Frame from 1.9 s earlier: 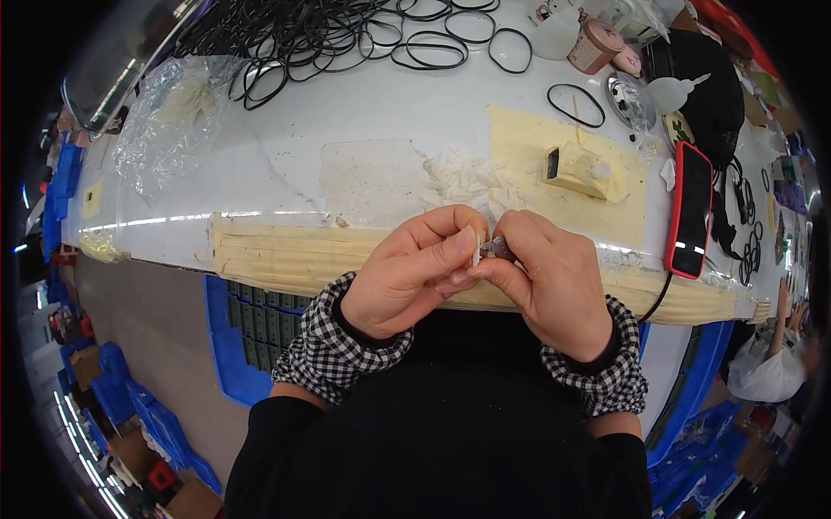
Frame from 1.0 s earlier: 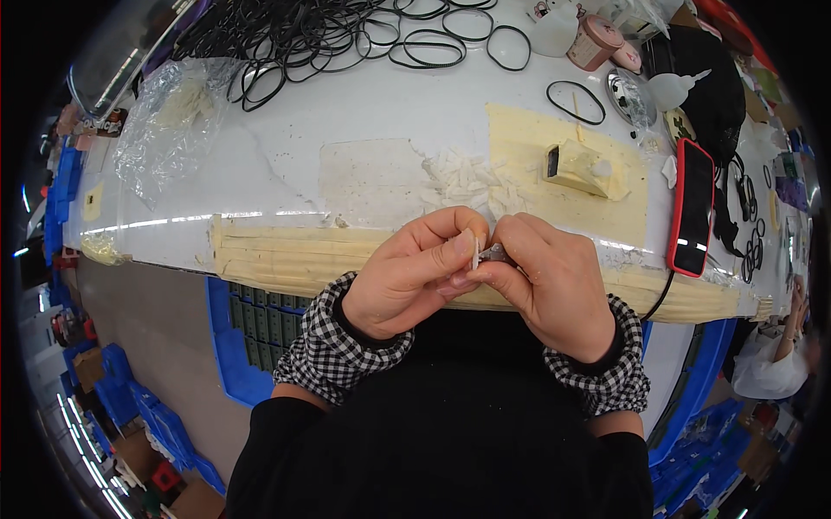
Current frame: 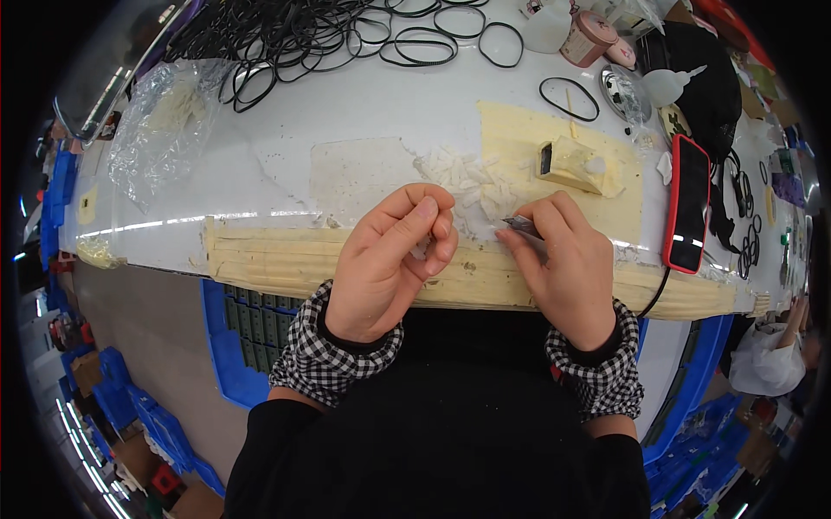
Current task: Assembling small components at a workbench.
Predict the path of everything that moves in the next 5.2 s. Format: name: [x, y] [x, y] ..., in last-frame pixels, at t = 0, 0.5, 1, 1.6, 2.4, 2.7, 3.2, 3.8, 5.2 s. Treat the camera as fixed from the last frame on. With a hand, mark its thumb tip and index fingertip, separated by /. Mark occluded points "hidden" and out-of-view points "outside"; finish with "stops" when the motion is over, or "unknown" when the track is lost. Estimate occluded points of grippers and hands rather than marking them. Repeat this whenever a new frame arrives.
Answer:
small metal trimming blade: [519, 224] [498, 219] [518, 264] [500, 242] [487, 255] [487, 258] [488, 258] [489, 253] [526, 254]
handful of white plastic pieces: [421, 248] [415, 246] [424, 256] [435, 268] hidden hidden hidden hidden hidden
left hand: [421, 203]/[450, 204] [424, 199]/[448, 192] [453, 218]/[483, 219] [452, 215]/[464, 245] [457, 226]/[464, 255] [457, 228]/[460, 255] [458, 226]/[460, 254] [458, 224]/[466, 250] [457, 220]/[482, 219]
right hand: [512, 232]/[528, 222] [501, 227]/[514, 216] [497, 238]/[493, 222] [466, 274]/[494, 241] [464, 278]/[501, 257] [464, 280]/[499, 259] [465, 280]/[498, 256] [466, 277]/[502, 254] [496, 241]/[506, 225]

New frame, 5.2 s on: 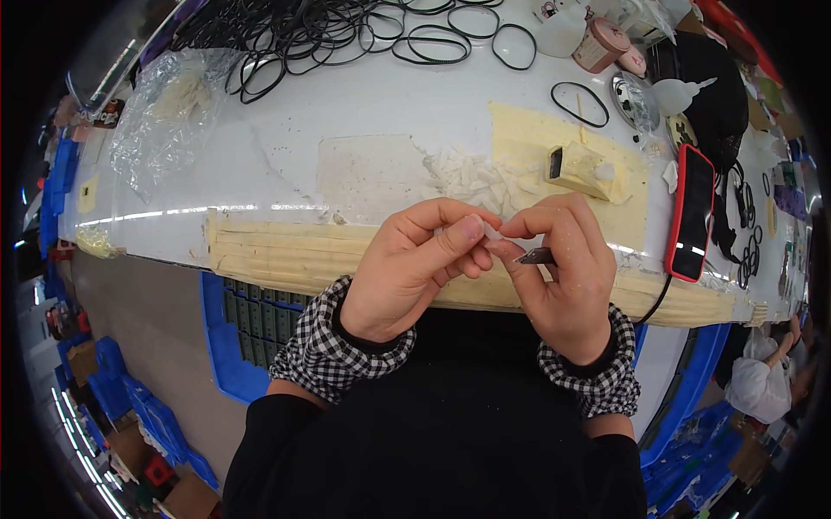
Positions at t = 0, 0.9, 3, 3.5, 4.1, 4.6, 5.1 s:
small metal trimming blade: [534, 257] [502, 254] hidden [527, 256] [527, 215] [534, 267] [505, 249]
small white plastic piece: [492, 232] [480, 261] [481, 263] [466, 250] hidden hidden hidden
small white plastic piece: hidden hidden hidden hidden hidden [488, 234] [483, 254]
handful of white plastic pieces: hidden [443, 272] hidden [434, 265] [424, 239] hidden hidden
left hand: [466, 222]/[491, 221] [474, 227]/[474, 251] [473, 234]/[469, 258] [459, 217]/[462, 242] [428, 200]/[458, 195] [466, 211]/[482, 227] [471, 223]/[477, 250]
right hand: [504, 244]/[515, 228] [471, 279]/[514, 257] unknown

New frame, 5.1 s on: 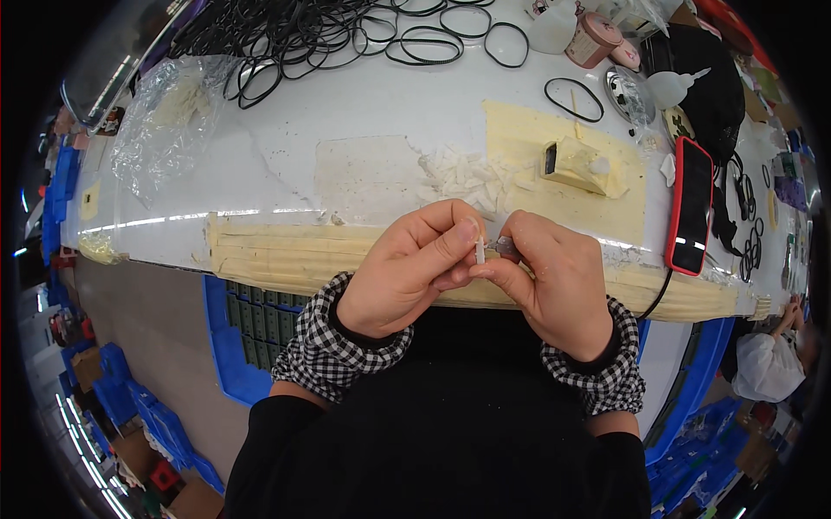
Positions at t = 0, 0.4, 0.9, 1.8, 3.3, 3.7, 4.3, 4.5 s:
small metal trimming blade: [503, 245] [498, 254] [497, 260] [516, 211] [493, 253] [495, 254] [496, 258] [494, 264]
handful of white plastic pieces: hidden hidden hidden [413, 232] [434, 273] hidden hidden hidden
left hand: [467, 219]/[474, 246] [465, 225]/[470, 251] [466, 229]/[468, 253] [411, 187]/[441, 183] [465, 225]/[461, 254] stops
right hand: [470, 272]/[512, 252] [469, 278]/[507, 253] [468, 283]/[509, 263] [509, 215]/[520, 205] [467, 275]/[506, 255] [465, 279]/[504, 258] [468, 281]/[504, 261] [470, 284]/[506, 261]

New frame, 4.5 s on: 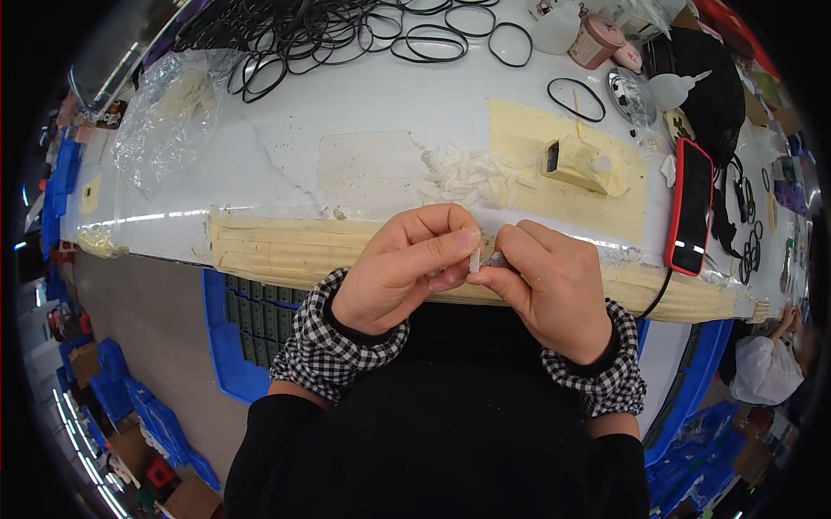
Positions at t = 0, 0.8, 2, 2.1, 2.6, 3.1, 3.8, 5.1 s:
small metal trimming blade: [496, 259] [521, 215] [544, 257] [544, 255] [520, 247] [496, 245] [495, 252] [531, 218]
small white plastic piece: [474, 262] [459, 210] hidden hidden hidden hidden hidden hidden
small white plastic piece: hidden hidden [495, 227] [494, 230] [474, 241] [472, 253] [474, 252] hidden
left hand: [469, 226]/[463, 254] [441, 195]/[461, 191] [472, 217]/[499, 226] [469, 216]/[497, 221] [465, 207]/[478, 235] [466, 217]/[471, 247] [469, 218]/[474, 247] [434, 182]/[467, 190]
right hand: [472, 279]/[508, 257] [519, 223]/[525, 198] [510, 230]/[517, 217] [511, 230]/[521, 219] [467, 272]/[499, 238] [467, 266]/[512, 249] [470, 272]/[507, 252] [532, 202]/[534, 193]

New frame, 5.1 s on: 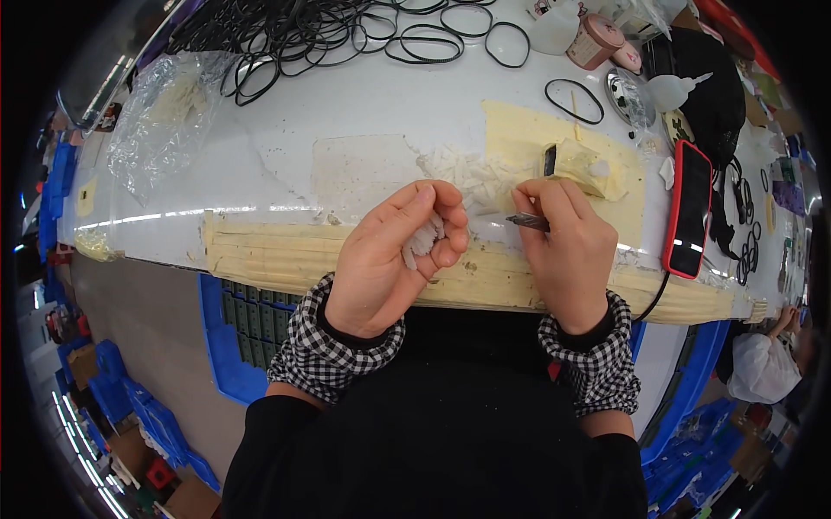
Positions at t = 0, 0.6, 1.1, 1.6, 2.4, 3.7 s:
small metal trimming blade: [527, 222] [546, 261] [505, 250] [494, 253] [492, 250] [513, 218]
small white plastic piece: hidden hidden [472, 255] [473, 262] [473, 260] [440, 228]
left hand: [429, 187]/[463, 195] [466, 224]/[489, 230] [458, 219]/[472, 240] [460, 225]/[474, 242] [462, 226]/[470, 243] [420, 191]/[437, 217]
right hand: [528, 206]/[531, 197] [492, 249]/[501, 251] [465, 291]/[500, 250] [461, 281]/[503, 253] [462, 280]/[499, 251] [532, 214]/[532, 164]

